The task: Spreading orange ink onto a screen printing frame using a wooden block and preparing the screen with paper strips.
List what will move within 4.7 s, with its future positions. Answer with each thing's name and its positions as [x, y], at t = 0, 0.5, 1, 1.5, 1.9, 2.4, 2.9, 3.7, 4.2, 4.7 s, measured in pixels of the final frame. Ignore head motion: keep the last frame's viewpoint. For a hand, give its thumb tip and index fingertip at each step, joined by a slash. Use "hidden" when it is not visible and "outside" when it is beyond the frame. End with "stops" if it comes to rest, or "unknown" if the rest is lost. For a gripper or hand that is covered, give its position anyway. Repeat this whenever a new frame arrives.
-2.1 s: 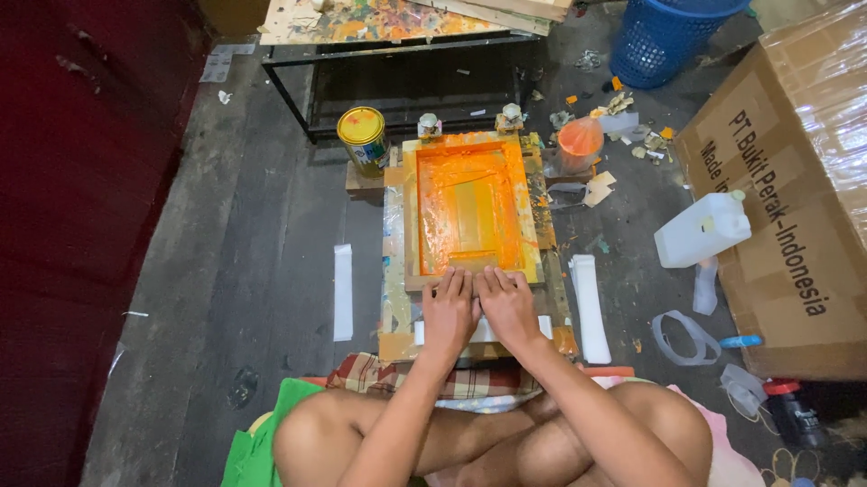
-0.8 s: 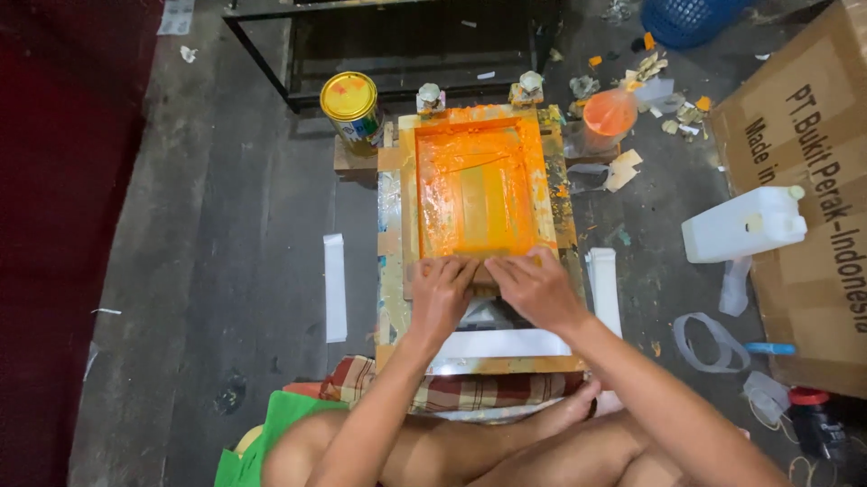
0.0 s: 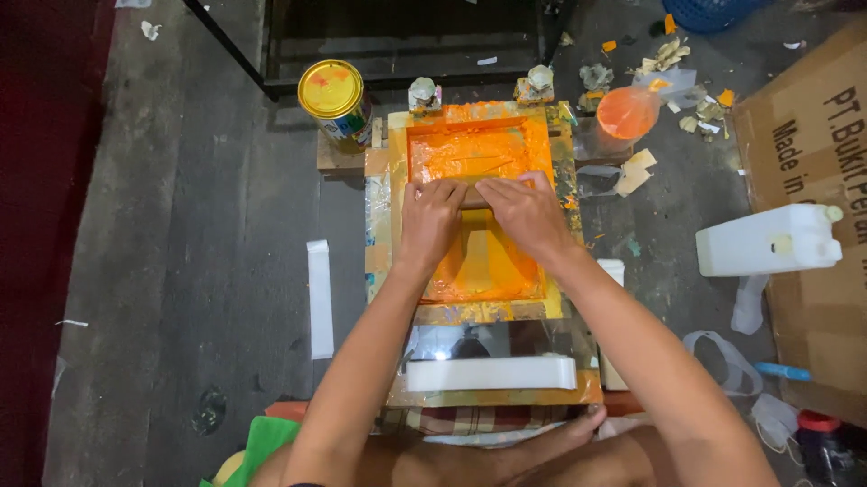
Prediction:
wooden squeegee block: [473, 195] [476, 282] [476, 306] stops
left hand: [455, 198]/[467, 185] [454, 294]/[463, 280] [457, 317]/[465, 306] [469, 337]/[477, 311] [469, 333]/[476, 311] [468, 339]/[476, 314] [467, 337]/[474, 313] [467, 341]/[474, 317] [469, 343]/[472, 317] [471, 334]/[474, 317]
right hand: [490, 195]/[476, 185] [502, 297]/[492, 292] [506, 330]/[488, 313] [506, 341]/[491, 320] stops

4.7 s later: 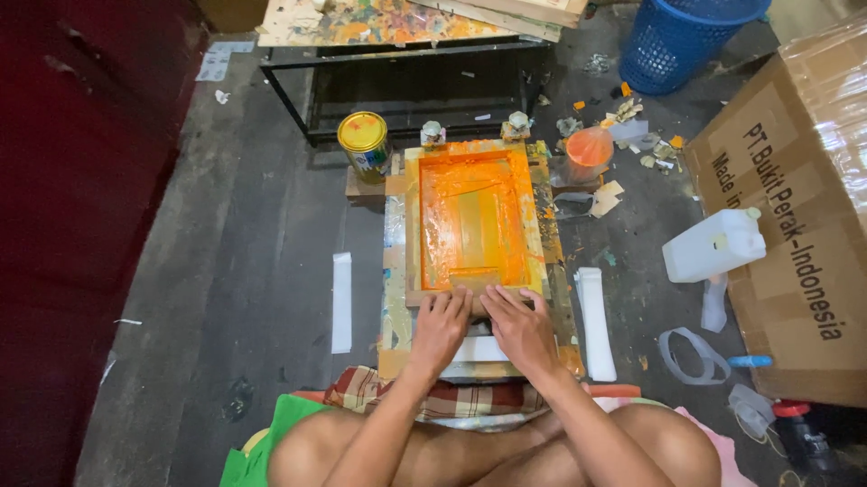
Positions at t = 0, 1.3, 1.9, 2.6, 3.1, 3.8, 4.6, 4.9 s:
wooden squeegee block: [475, 283] [472, 220] [476, 289] stops
left hand: [469, 309]/[471, 292] [458, 227]/[466, 216] [467, 306]/[468, 292] [477, 313]/[479, 294] stops
right hand: [494, 315]/[480, 296] [491, 230]/[475, 215] [500, 300]/[488, 283] [503, 317]/[487, 295] stops

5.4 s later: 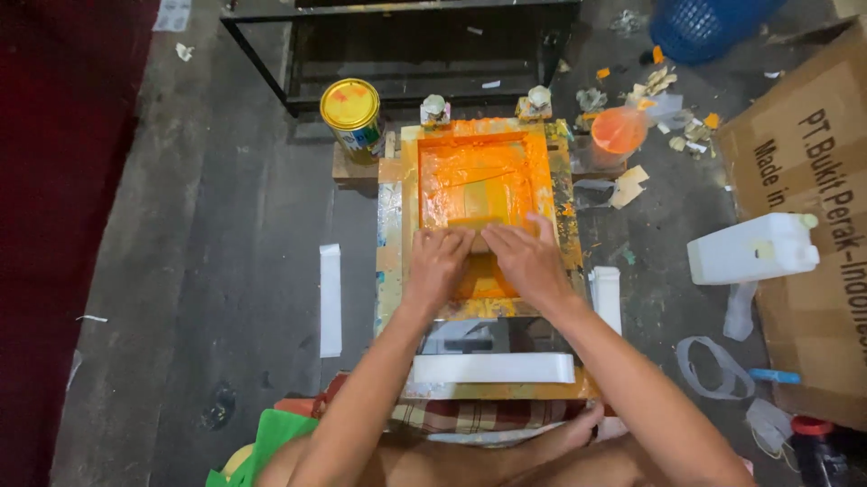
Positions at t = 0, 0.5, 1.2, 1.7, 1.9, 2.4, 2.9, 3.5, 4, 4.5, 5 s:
wooden squeegee block: [478, 237] [478, 199] [484, 297] [488, 303] [489, 297] [489, 298] [487, 296] [487, 295] [486, 295] [488, 294] [482, 223]
left hand: [467, 247]/[476, 233] [464, 204]/[472, 195] [468, 313]/[474, 305] [474, 324]/[481, 307] [478, 328]/[485, 309] [478, 331]/[485, 310] [479, 333]/[483, 306] [479, 332]/[483, 307] [476, 330]/[484, 307] [480, 322]/[488, 302] [470, 228]/[479, 219]
right hand: [500, 245]/[482, 231] [498, 203]/[484, 192] [512, 310]/[498, 297] [512, 323]/[495, 305] [512, 328]/[496, 309] [511, 331]/[493, 311] [508, 329]/[492, 308] [506, 327]/[493, 307] [504, 331]/[492, 308] [504, 329]/[493, 303] [501, 240]/[486, 218]

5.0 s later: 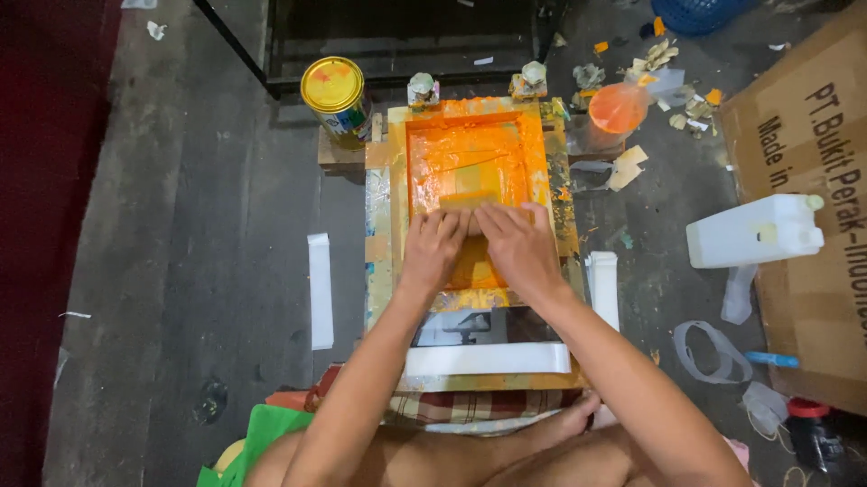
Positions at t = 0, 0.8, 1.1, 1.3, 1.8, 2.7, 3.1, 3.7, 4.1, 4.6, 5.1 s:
wooden squeegee block: [473, 216] [478, 237] [480, 285] [482, 295] [482, 291] [483, 293] [482, 291] [484, 291] [484, 293] [479, 289] [472, 191]
left hand: [460, 223]/[469, 212] [463, 242]/[467, 241] [466, 294]/[467, 289] [468, 310]/[463, 296] [467, 325]/[475, 303] [471, 328]/[481, 305] [471, 326]/[479, 302] [471, 327]/[479, 303] [471, 330]/[479, 307] [463, 300]/[473, 282] [460, 199]/[465, 183]
right hand: [492, 234]/[477, 211] [499, 251]/[483, 231] [502, 300]/[488, 281] [505, 316]/[490, 295] [507, 328]/[491, 295] [504, 324]/[490, 306] [504, 324]/[490, 305] [503, 323]/[490, 304] [503, 327]/[489, 308] [497, 300]/[482, 287] [493, 201]/[477, 186]

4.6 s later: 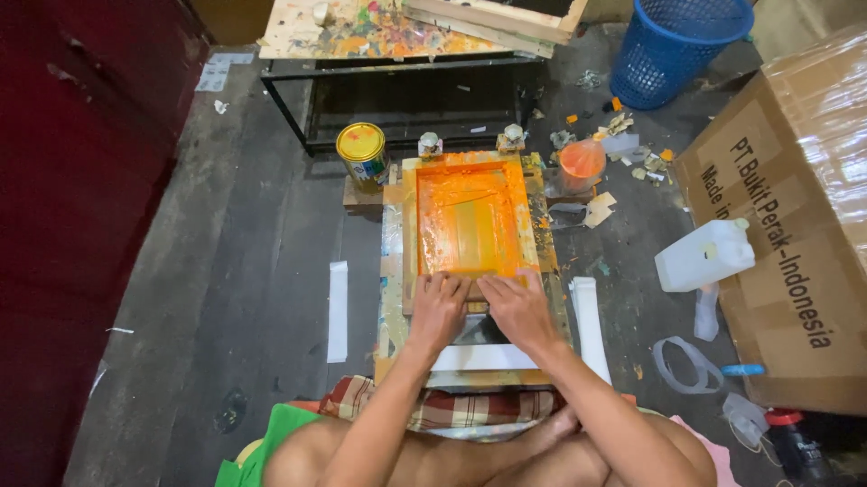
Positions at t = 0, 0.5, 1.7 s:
wooden squeegee block: [474, 285] [469, 210] [478, 296]
left hand: [462, 296]/[470, 279] [459, 216]/[463, 203] [470, 312]/[470, 294]
right hand: [490, 295]/[477, 282] [485, 218]/[472, 206] [507, 302]/[492, 293]

